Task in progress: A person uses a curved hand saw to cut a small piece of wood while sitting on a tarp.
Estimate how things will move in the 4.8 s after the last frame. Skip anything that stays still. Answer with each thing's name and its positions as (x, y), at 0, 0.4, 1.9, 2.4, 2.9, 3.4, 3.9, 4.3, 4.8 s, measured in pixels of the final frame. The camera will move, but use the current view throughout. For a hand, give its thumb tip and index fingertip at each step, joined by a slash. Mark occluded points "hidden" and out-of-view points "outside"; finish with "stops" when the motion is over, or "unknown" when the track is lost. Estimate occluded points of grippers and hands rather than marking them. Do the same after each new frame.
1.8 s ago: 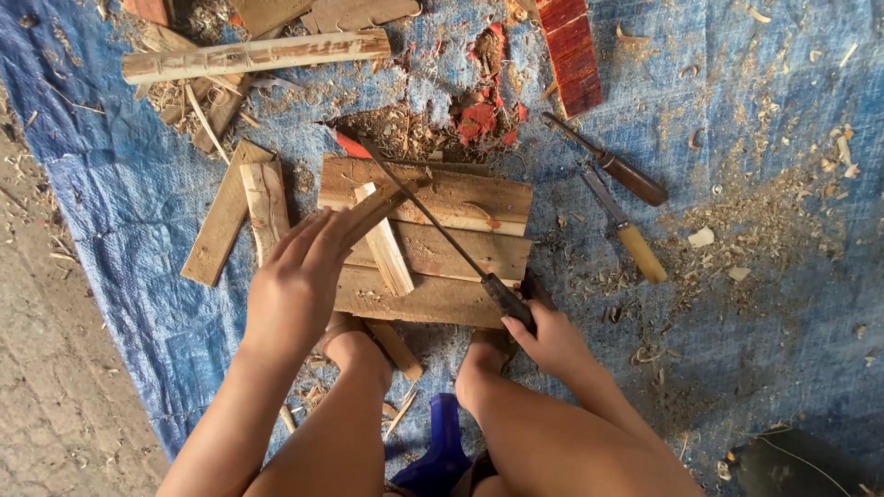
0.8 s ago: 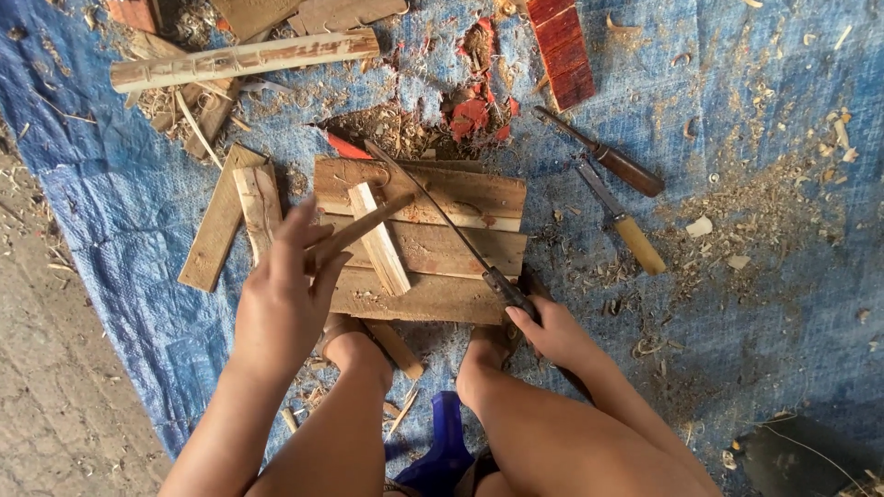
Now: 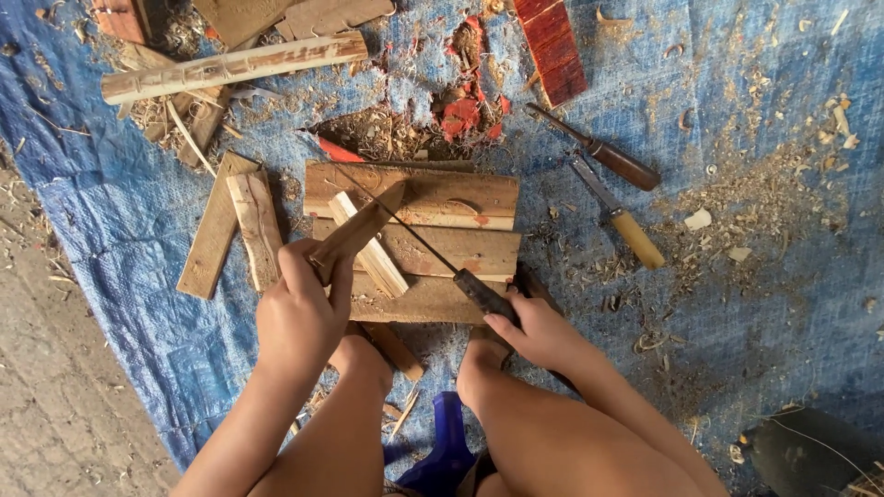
left hand: (345, 253)/(310, 248) (354, 258)/(318, 256) (352, 253)/(307, 253) (351, 249)/(302, 249) (356, 250)/(307, 249) (358, 249)/(310, 249) (360, 247)/(313, 245) (363, 253)/(321, 243) (359, 272)/(359, 251)
right hand: (492, 312)/(497, 309) (492, 315)/(502, 300) (495, 326)/(517, 309) (491, 328)/(500, 330) (494, 324)/(507, 321) (492, 323)/(510, 309) (493, 315)/(502, 315) (497, 314)/(505, 314) (506, 313)/(511, 310)

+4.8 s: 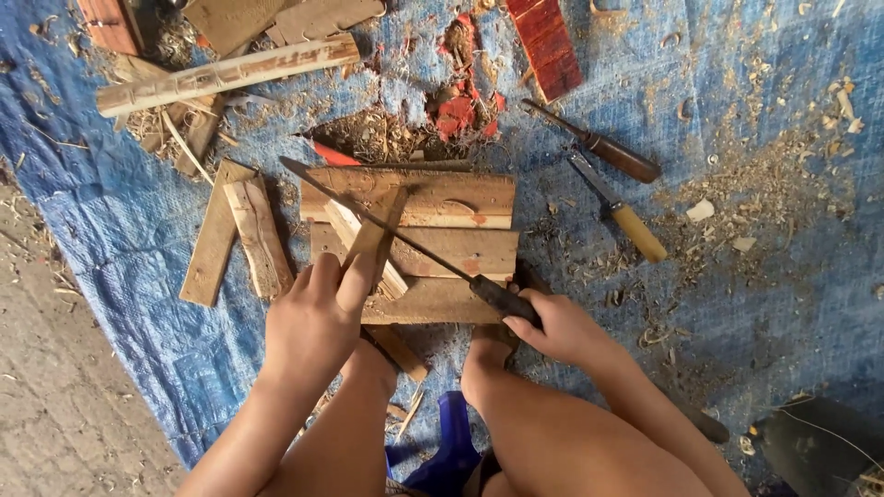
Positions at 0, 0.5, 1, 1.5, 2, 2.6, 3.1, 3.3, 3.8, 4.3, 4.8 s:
curved hooked blade with dark handle: (442, 262) (440, 263) (439, 265) (441, 261) (436, 263) (433, 270) (448, 257) (430, 269) (458, 263) (445, 255) (436, 245)
left hand: (362, 276)/(361, 256) (349, 281)/(343, 256) (375, 274)/(341, 258) (381, 275)/(349, 260) (375, 269)/(344, 257) (374, 265)/(339, 255) (371, 268)/(339, 266) (366, 268)/(331, 270) (369, 275)/(339, 270) (365, 267)/(333, 258) (359, 262)/(323, 254)
right hand: (511, 313)/(517, 308) (503, 312)/(510, 299) (505, 316)/(514, 299) (505, 315)/(512, 305) (498, 316)/(504, 306) (499, 321)/(508, 307) (501, 322)/(507, 337) (489, 328)/(510, 342) (499, 340)/(510, 346) (488, 324)/(498, 331) (479, 311)/(494, 327)

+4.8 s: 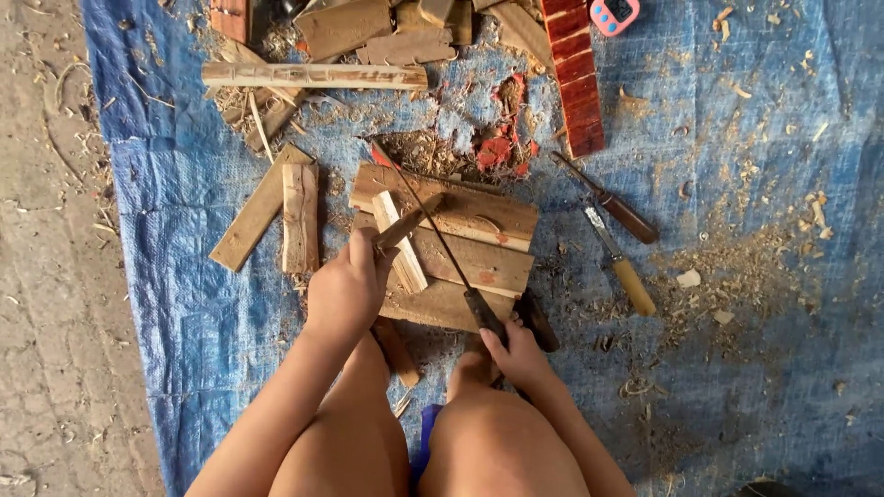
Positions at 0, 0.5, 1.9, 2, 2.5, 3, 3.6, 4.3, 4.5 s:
curved hooked blade with dark handle: (454, 262) (450, 263) (456, 258) (456, 257) (458, 254) (457, 253) (468, 244) (470, 242) (441, 265)
left hand: (398, 252)/(370, 238) (392, 243)/(361, 237) (395, 240)/(366, 234) (392, 241)/(364, 234) (420, 262)/(391, 226) (423, 263)/(390, 230) (415, 259)/(388, 230) (401, 242)/(362, 245) (365, 220)/(353, 236)
right hand: (484, 326)/(493, 346) (480, 331)/(496, 348) (489, 312)/(501, 337) (491, 313)/(503, 337) (487, 316)/(493, 342) (487, 312)/(496, 335) (490, 299)/(497, 325) (488, 306)/(492, 338) (483, 326)/(500, 350)

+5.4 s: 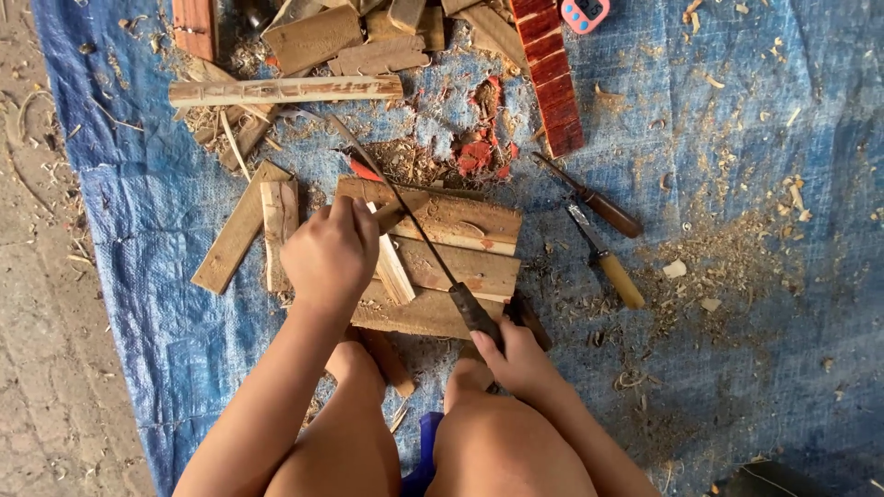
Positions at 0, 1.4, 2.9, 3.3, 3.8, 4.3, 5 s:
right hand: (476, 323)/(486, 348) (476, 316)/(486, 334) (472, 337)/(471, 336) (478, 333)/(483, 335) (466, 326)/(483, 345) (469, 328)/(481, 348) (472, 321)/(479, 366)

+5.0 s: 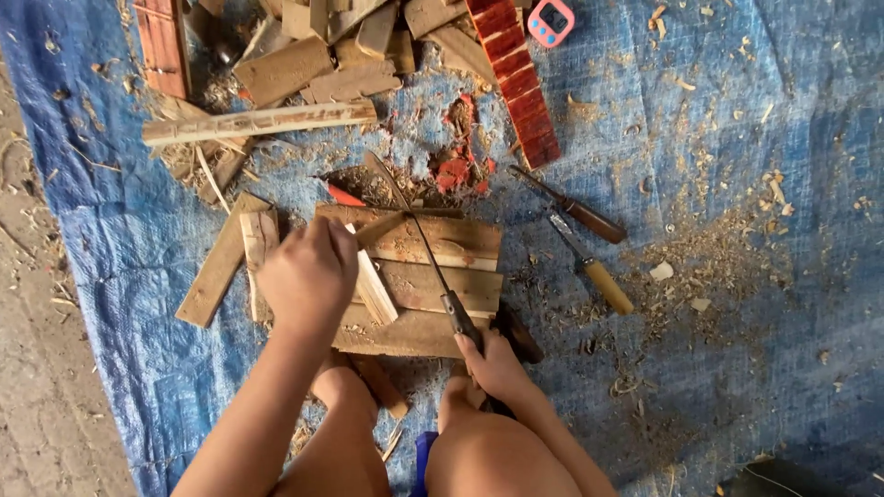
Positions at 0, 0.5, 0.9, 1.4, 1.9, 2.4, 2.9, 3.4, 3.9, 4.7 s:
curved hooked blade with dark handle: (438, 269) (434, 263) (409, 262) (433, 258) (436, 261) (432, 262) (433, 269) (435, 266) (438, 266) (433, 272)
short brown wood slat with tapered end: (372, 231) (360, 228) (358, 226) (372, 224) (376, 226) (371, 228) (364, 231) (368, 228) (369, 228) (341, 221)
left hand: (334, 223)/(332, 247) (309, 221)/(310, 246) (312, 215)/(311, 241) (333, 214)/(332, 239) (341, 218)/(335, 240) (331, 221)/(330, 248) (323, 219)/(320, 244) (330, 217)/(327, 240) (331, 214)/(326, 241) (311, 199)/(308, 212)
right hand: (459, 332)/(468, 377) (465, 323)/(470, 356) (448, 317)/(466, 343) (465, 316)/(470, 348) (461, 313)/(473, 368) (460, 317)/(465, 359) (467, 325)/(471, 364) (463, 321)/(473, 371) (463, 323)/(472, 363) (462, 328)/(460, 362)

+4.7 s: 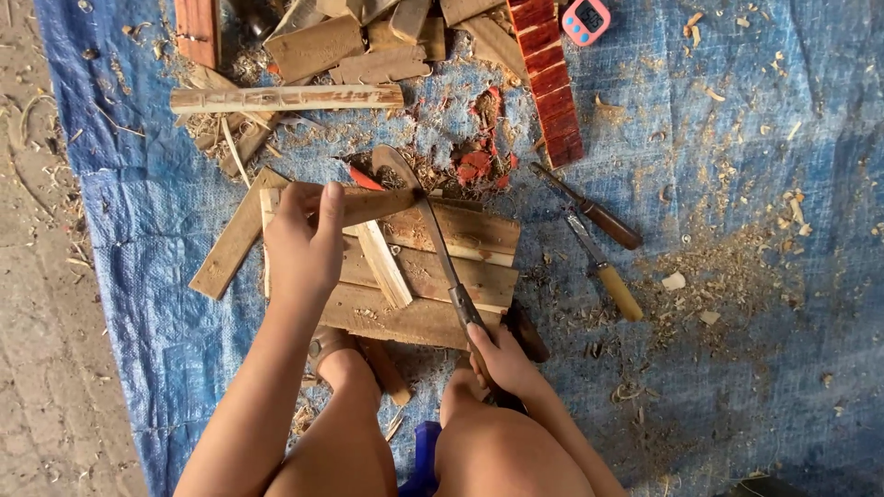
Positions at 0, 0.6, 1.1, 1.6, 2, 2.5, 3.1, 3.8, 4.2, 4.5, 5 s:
curved hooked blade with dark handle: (447, 265) (446, 264) (424, 262) (428, 262) (428, 272) (429, 274) (425, 273) (416, 276) (423, 272) (411, 273) (407, 270)
short brown wood slat with tapered end: (365, 206) (365, 204) (372, 210) (363, 218) (359, 217) (359, 217) (344, 216) (354, 211) (356, 216) (353, 209) (363, 205)
left hand: (338, 181)/(332, 195) (361, 221)/(337, 185) (384, 240)/(350, 224) (367, 247)/(339, 232) (364, 242)/(336, 230) (370, 241)/(341, 227) (349, 231)/(323, 228) (353, 232)/(323, 218) (355, 226)/(325, 212) (356, 225)/(325, 210) (358, 228)/(331, 215)
right hand: (473, 323)/(469, 357) (471, 323)/(467, 354) (468, 328)/(469, 346) (464, 324)/(479, 370) (461, 329)/(476, 377) (463, 334)/(474, 388) (464, 335)/(470, 354) (458, 343)/(461, 351) (456, 346)/(460, 353) (456, 346)/(459, 353) (456, 335)/(469, 326)

